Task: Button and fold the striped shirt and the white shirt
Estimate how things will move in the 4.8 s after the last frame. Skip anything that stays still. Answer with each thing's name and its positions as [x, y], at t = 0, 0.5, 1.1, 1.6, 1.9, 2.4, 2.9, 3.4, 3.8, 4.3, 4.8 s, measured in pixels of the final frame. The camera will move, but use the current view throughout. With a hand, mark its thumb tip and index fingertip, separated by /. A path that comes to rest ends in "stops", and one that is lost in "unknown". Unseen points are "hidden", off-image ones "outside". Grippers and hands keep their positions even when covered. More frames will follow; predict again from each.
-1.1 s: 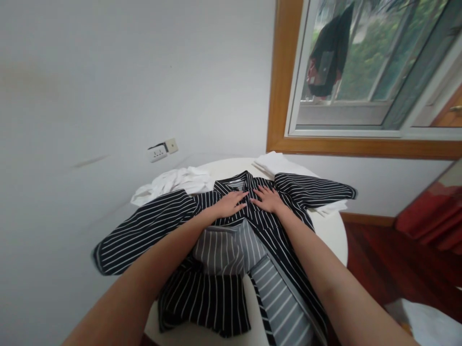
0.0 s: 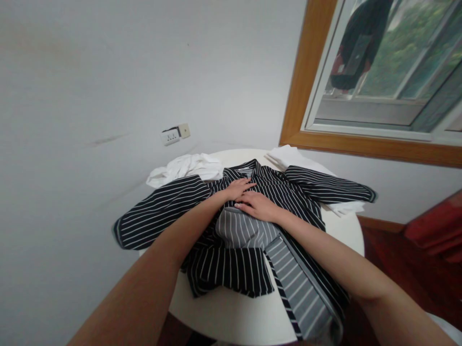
black shirt with white stripes: [256, 226] [255, 223] [252, 226] [256, 228] [258, 229] [253, 228] [252, 233] [253, 235] [253, 234] [261, 255] [256, 252]
right hand: [237, 207]/[235, 204] [253, 230]/[243, 217] [282, 278]/[265, 254] unknown

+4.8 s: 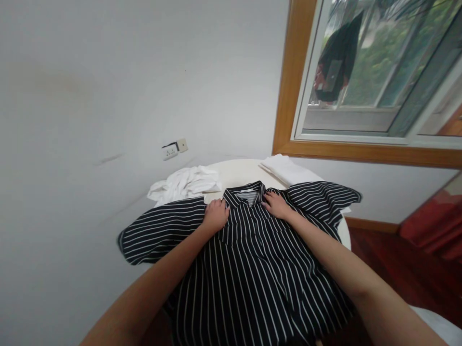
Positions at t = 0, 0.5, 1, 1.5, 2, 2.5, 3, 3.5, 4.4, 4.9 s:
black shirt with white stripes: [254, 258] [260, 261] [261, 264] [262, 262] [263, 261] [261, 257] [262, 259] stops
left hand: [228, 206]/[226, 200] [241, 217]/[237, 209] [226, 221]/[226, 212] [247, 199]/[249, 197] [247, 203]/[250, 200] stops
right hand: [264, 202]/[263, 196] [265, 209]/[270, 199] [269, 205]/[273, 196] [269, 206]/[272, 196] [264, 200]/[261, 198] [260, 200]/[258, 199] [253, 204]/[257, 203] [257, 199]/[256, 202] [253, 201]/[254, 203] [254, 202]/[253, 204]

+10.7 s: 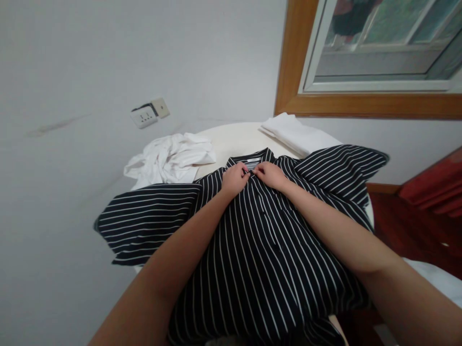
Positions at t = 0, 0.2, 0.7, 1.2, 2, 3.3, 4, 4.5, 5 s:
black shirt with white stripes: [263, 235] [263, 235] [263, 234] [264, 235] [262, 235] [260, 233] [261, 233] [258, 229] [257, 227]
left hand: [247, 174]/[247, 172] [247, 174]/[247, 171] [248, 174]/[249, 172] [248, 174]/[249, 171] [244, 176]/[248, 169] [240, 165]/[239, 171] [244, 175]/[240, 168] [243, 166]/[240, 159] [241, 161]/[245, 159]
right hand: [254, 171]/[254, 174] [254, 171]/[255, 175] [253, 172]/[254, 175] [252, 170]/[254, 174] [257, 174]/[254, 172] [249, 179]/[245, 174] [256, 172]/[258, 162] [255, 164]/[258, 156] [257, 161]/[257, 156]

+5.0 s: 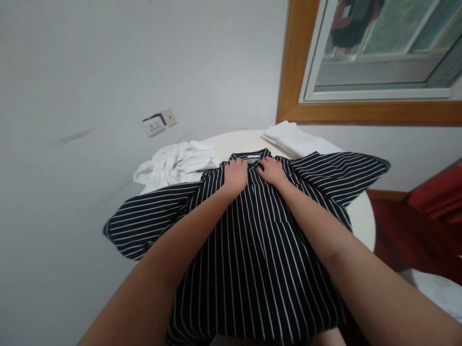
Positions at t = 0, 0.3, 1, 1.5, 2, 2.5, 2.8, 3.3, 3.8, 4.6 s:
left hand: [243, 168]/[247, 165] [244, 180]/[247, 179] [248, 182]/[249, 181] [250, 182]/[249, 182] [249, 178]/[249, 182] [249, 176]/[249, 180] [250, 177]/[250, 180] [250, 179]/[251, 182] [251, 177]/[251, 182] [249, 177]/[248, 179]
right hand: [258, 167]/[258, 162] [258, 165]/[258, 162] [259, 183]/[257, 183] [254, 179]/[255, 179] [255, 180]/[253, 180] [255, 178]/[253, 180] [256, 178]/[254, 180] [256, 179]/[254, 180] [252, 182]/[253, 182] [251, 184]/[252, 184]

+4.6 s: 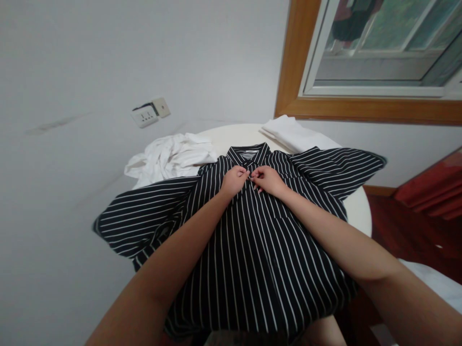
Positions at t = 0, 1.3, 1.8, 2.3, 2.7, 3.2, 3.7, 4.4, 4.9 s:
right hand: [251, 179]/[252, 179] [252, 177]/[251, 178] [251, 172]/[253, 175] [252, 170]/[255, 177] [258, 168]/[256, 172] [260, 171]/[261, 164] [261, 161]/[261, 157] [254, 174]/[257, 173] [262, 177]/[259, 180]

